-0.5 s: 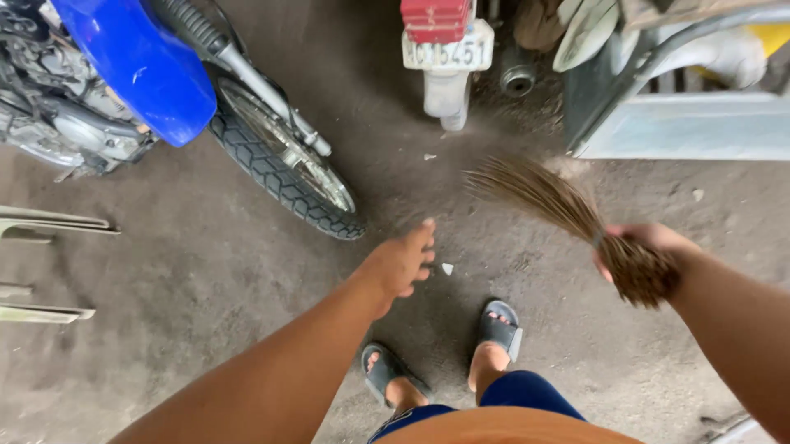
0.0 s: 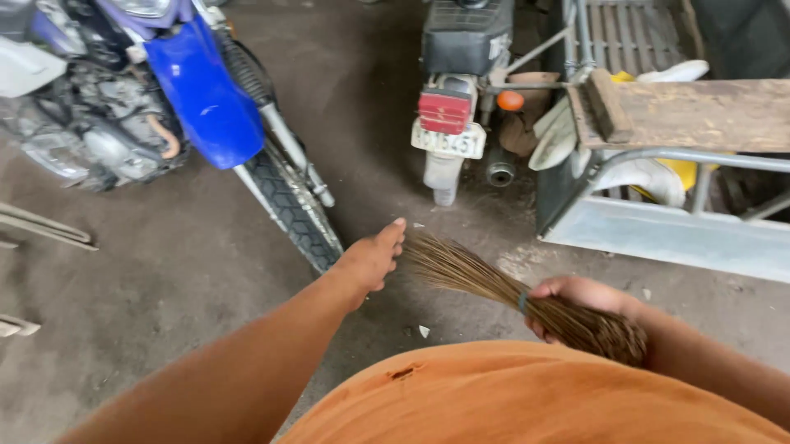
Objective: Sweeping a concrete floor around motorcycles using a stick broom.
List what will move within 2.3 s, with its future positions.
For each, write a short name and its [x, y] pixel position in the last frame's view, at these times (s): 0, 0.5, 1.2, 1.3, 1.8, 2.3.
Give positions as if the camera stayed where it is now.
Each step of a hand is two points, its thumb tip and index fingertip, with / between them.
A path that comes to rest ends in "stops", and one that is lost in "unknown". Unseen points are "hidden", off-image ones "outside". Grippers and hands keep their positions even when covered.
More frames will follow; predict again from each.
brown stick broom: [518, 296] [481, 260] [417, 244] [395, 242] [388, 202] [388, 202]
left hand: [399, 225]/[400, 241] [315, 217]/[317, 229] [263, 200]/[285, 220] [262, 186]/[283, 207] [271, 130]/[280, 152] [240, 96]/[205, 52]
right hand: [533, 293]/[531, 316] [467, 246]/[469, 264] [402, 242]/[411, 258] [395, 273]/[407, 280] [350, 81]/[379, 36] [354, 30]/outside

